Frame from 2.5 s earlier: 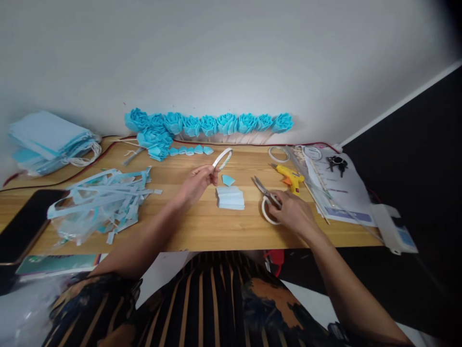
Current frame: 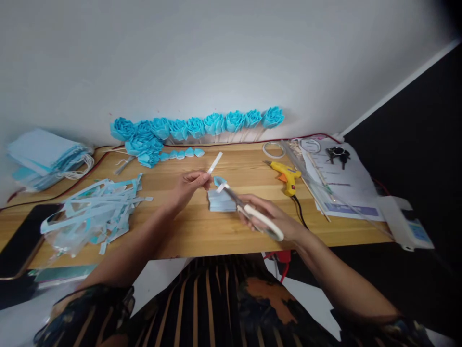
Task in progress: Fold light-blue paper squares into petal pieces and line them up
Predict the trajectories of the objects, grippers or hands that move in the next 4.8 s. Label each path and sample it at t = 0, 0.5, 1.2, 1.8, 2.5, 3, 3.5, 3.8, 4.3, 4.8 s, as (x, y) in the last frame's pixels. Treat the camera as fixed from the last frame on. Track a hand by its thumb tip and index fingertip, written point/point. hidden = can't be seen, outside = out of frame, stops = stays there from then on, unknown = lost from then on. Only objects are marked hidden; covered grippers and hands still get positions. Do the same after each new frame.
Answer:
white-handled scissors: (247, 208) (273, 200) (275, 200) (263, 199) (250, 201) stops
thin white tape roll: (214, 164) (237, 161) stops
small white piece of tape: (220, 188) (260, 174) (256, 178) (249, 186) (246, 186) (241, 170) (227, 156) (229, 157) (237, 150) (242, 146)
folded light-blue petal: (219, 181) (219, 181) (219, 181) (219, 181) (219, 181) (219, 181) (219, 181) (222, 176) (231, 170) (224, 173)
left hand: (211, 175)/(211, 185) (246, 167)/(248, 164) (255, 183)/(252, 185) (250, 190)/(242, 193) (246, 189)/(242, 192) (227, 176)/(221, 182) (215, 177)/(213, 177) (216, 175)/(214, 177) (223, 172)/(220, 175) (225, 176)/(224, 174)
right hand: (246, 221)/(232, 202) (278, 204)/(264, 196) (279, 205)/(267, 195) (265, 195)/(263, 203) (261, 187)/(254, 185) (247, 170)/(248, 175) (231, 164)/(227, 159) (232, 170)/(228, 161) (235, 173)/(236, 153) (237, 171)/(241, 148)

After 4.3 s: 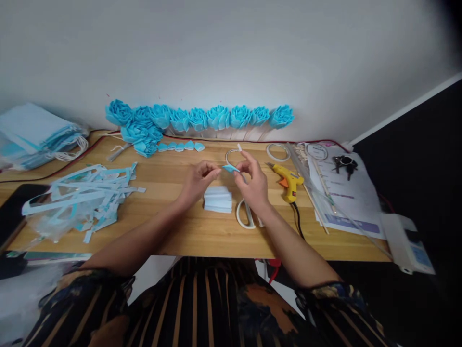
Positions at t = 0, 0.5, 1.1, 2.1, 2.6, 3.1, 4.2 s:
small white piece of tape: (239, 147) (245, 144) (237, 158) (229, 177) (229, 177) (227, 178) hidden
folded light-blue petal: (230, 169) (223, 171) (223, 173) (224, 176) (224, 176) (222, 176) (228, 175)
left hand: (222, 170)/(218, 173) (223, 174)/(223, 171) (224, 178)/(220, 183) (225, 179)/(219, 186) (226, 179)/(220, 186) (225, 178)/(217, 184) (227, 176)/(222, 178)
right hand: (235, 172)/(238, 151) (237, 170)/(243, 146) (238, 168)/(237, 161) (230, 176)/(233, 180) (232, 176)/(233, 179) (230, 175)/(230, 178) (233, 172)/(232, 158)

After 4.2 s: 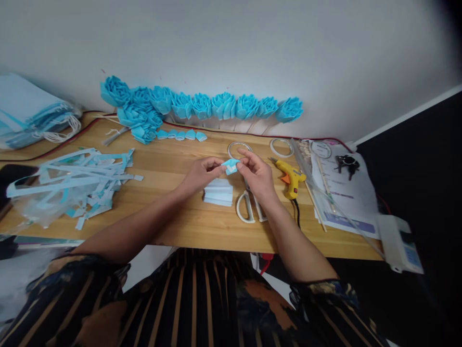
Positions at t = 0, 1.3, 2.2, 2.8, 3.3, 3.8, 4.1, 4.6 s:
folded light-blue petal: (231, 167) (230, 168) (226, 160) (213, 150) (213, 150) (213, 150) (215, 149) (200, 132)
folded light-blue petal: (201, 136) (201, 136) (201, 136) hidden hidden hidden hidden (187, 138)
left hand: (230, 168)/(225, 170) (227, 167)/(221, 172) (220, 161)/(217, 167) unknown
right hand: (236, 164)/(236, 150) (236, 163)/(234, 153) (242, 157)/(239, 151) (242, 158)/(238, 153) (239, 161)/(234, 159) stops

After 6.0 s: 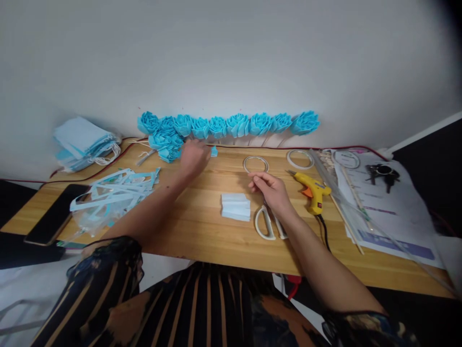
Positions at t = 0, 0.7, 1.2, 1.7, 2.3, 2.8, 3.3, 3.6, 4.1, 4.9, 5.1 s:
folded light-blue petal: (209, 154) (213, 151) (216, 154) stops
left hand: (208, 151)/(206, 154) (206, 152)/(211, 152) (212, 153)/(219, 154) (202, 148)/(209, 149) (204, 152)/(207, 152) (193, 154)/(201, 154) (187, 154)/(192, 155) (193, 153)/(194, 152) (196, 154)/(201, 155) (180, 150)/(185, 149) (180, 157)/(181, 162)

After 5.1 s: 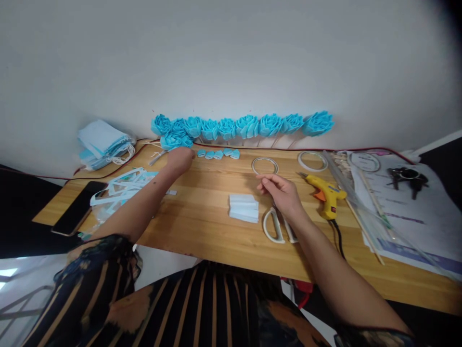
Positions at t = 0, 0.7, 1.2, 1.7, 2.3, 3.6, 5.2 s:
left hand: (190, 157)/(190, 162) (191, 156)/(196, 151) (190, 155)/(199, 149) (173, 145)/(176, 127) (181, 144)/(187, 136) (207, 171)/(212, 167) (218, 181)/(226, 181)
right hand: (262, 179)/(256, 178) (263, 178)/(257, 177) (261, 179)/(256, 178) (261, 179)/(255, 178) (264, 178)/(256, 177) (257, 185)/(253, 193) (250, 141)/(251, 122)

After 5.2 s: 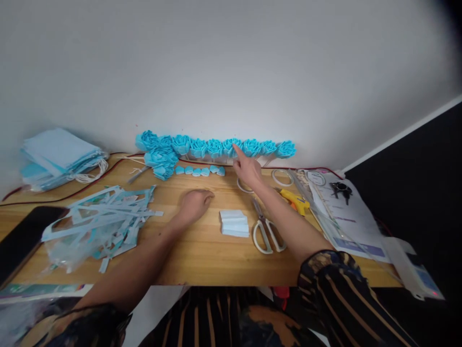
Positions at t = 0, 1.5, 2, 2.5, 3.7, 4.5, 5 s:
white-handled scissors: (263, 224) (263, 224) (263, 224) (263, 224) (263, 224) (262, 223) (280, 220)
right hand: (236, 161)/(236, 144) outside unknown

